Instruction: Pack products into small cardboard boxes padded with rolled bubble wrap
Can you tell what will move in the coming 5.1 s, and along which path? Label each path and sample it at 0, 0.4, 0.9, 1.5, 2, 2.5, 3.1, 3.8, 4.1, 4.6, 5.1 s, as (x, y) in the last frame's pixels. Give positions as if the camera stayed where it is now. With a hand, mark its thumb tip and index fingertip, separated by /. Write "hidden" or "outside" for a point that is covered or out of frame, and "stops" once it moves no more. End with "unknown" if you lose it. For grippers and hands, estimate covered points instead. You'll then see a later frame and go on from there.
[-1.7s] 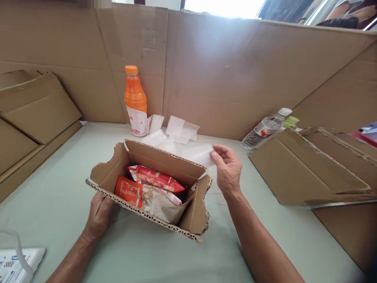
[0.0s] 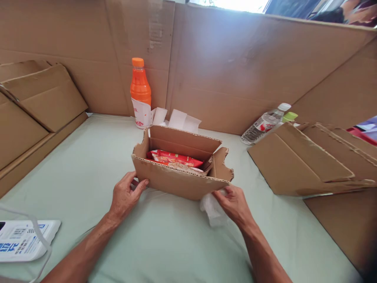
small cardboard box with snack packets: (180, 167) (179, 166) (179, 166) (179, 166) (179, 166) (179, 166) (179, 166) (180, 163) (177, 160) stops
strip of bubble wrap: (213, 210) (223, 228) (173, 223) (163, 225) (161, 231) (160, 224) (178, 223) (183, 227) (183, 229) (179, 240) (172, 236)
left hand: (147, 179)/(143, 179) (137, 181)/(136, 184) (165, 225)/(168, 195) (156, 207)/(152, 208) (136, 223)/(136, 220) (120, 210)/(120, 182) (129, 221)/(132, 210) (140, 212)/(142, 210) (139, 213)/(141, 209) (130, 211)/(130, 210) (125, 214)/(125, 212)
right hand: (211, 186)/(207, 188) (208, 209)/(206, 214) (181, 236)/(174, 195) (185, 214)/(178, 197) (188, 212)/(183, 196) (180, 214)/(177, 207) (202, 206)/(195, 201) (198, 192)/(198, 195) (198, 187)/(196, 190) (184, 212)/(182, 210) (195, 234)/(196, 232)

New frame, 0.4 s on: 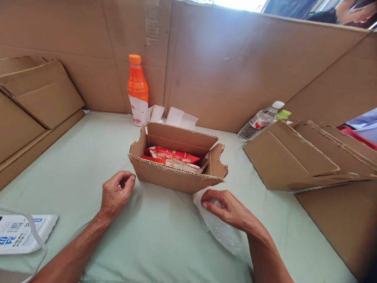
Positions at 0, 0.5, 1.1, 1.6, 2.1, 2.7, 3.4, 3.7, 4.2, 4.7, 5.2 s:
small cardboard box with snack packets: (177, 163) (177, 163) (177, 163) (177, 163) (177, 163) (177, 163) (176, 159) (174, 155) stops
strip of bubble wrap: (217, 220) (168, 215) (159, 217) (157, 222) (156, 216) (174, 215) (178, 219) (179, 221) (175, 232) (168, 229) (173, 224)
left hand: (134, 176)/(134, 179) (161, 217)/(165, 190) (153, 200)/(149, 201) (133, 213)/(133, 211) (117, 201)/(117, 176) (126, 214)/(129, 204) (137, 206)/(140, 204) (137, 207)/(138, 203) (127, 204)/(127, 204) (123, 208)/(122, 206) (133, 238)/(132, 240)
right hand: (203, 203)/(201, 207) (176, 227)/(170, 189) (181, 208)/(175, 192) (184, 206)/(179, 190) (176, 207)/(173, 201) (197, 200)/(191, 196) (193, 187)/(194, 190) (194, 182)/(192, 185) (180, 206)/(178, 204) (191, 227)/(191, 225) (215, 215)/(209, 217)

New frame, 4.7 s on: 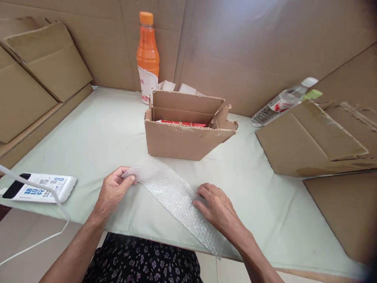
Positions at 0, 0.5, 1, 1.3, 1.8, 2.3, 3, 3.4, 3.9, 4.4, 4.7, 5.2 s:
strip of bubble wrap: (176, 198) (180, 194) (191, 198) (199, 196) (203, 191) (202, 190) (208, 195) (208, 195) (210, 195) (207, 196) (203, 198) (204, 194)
left hand: (134, 177)/(134, 176) (145, 201)/(143, 203) (168, 229)/(164, 234) (174, 231)/(168, 241) (182, 220)/(182, 221) (158, 215)/(177, 210) (178, 212)/(187, 213) (178, 207)/(188, 205) (181, 207)/(189, 200) (179, 207)/(185, 207) (179, 210)/(184, 209) (181, 210)/(188, 205)
right hand: (196, 199)/(197, 198) (221, 190)/(215, 191) (199, 218)/(193, 207) (193, 220)/(187, 218) (190, 215)/(187, 217) (193, 210)/(190, 213) (189, 223)/(186, 216) (194, 224)/(190, 222) (191, 224)/(189, 217) (196, 227)/(194, 224) (194, 229)/(194, 227) (198, 219)/(194, 216)

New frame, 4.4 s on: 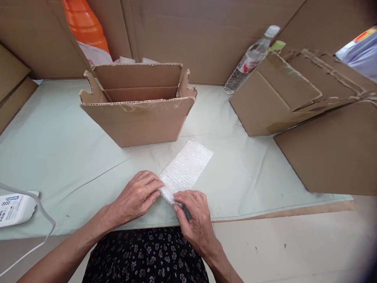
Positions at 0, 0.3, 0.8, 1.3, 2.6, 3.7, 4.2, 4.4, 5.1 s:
strip of bubble wrap: (184, 172) (181, 175) (181, 171) (180, 169) (173, 177) (161, 190) (161, 195) (160, 185) (160, 172)
left hand: (158, 190)/(165, 188) (159, 192)/(164, 190) (160, 191)/(167, 186) (162, 192)/(168, 187) (161, 192)/(164, 190) (153, 192)/(154, 176) (147, 190)/(150, 187) (139, 192)/(150, 191) (147, 171)/(155, 148)
right hand: (177, 203)/(173, 201) (176, 206)/(175, 204) (178, 196)/(174, 193) (178, 193)/(173, 190) (173, 197)/(169, 191) (182, 187)/(189, 165) (170, 179)/(174, 186) (166, 179)/(167, 184) (169, 178)/(162, 179)

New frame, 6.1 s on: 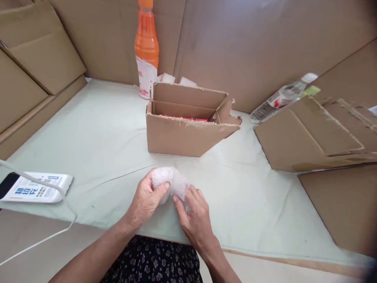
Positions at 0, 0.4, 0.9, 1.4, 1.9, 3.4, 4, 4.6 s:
small cardboard box with snack packets: (187, 123) (187, 123) (187, 123) (192, 124) (188, 120) (121, 132) (84, 83) (75, 70)
strip of bubble wrap: (170, 182) (180, 179) (191, 179) (258, 106) (174, 137) (126, 137) (126, 137) hidden
left hand: (171, 180)/(170, 173) (176, 189)/(172, 165) (168, 164)/(163, 140) (158, 144)/(167, 140) (157, 143)/(166, 140) (115, 180)/(87, 158) (94, 117)/(90, 113) (97, 118)/(96, 116)
right hand: (176, 196)/(171, 192) (182, 194)/(177, 189) (196, 187)/(189, 177) (251, 118)/(239, 115) (191, 130)/(192, 136) (146, 129)/(150, 114) (95, 115)/(107, 99) (93, 107)/(99, 102)

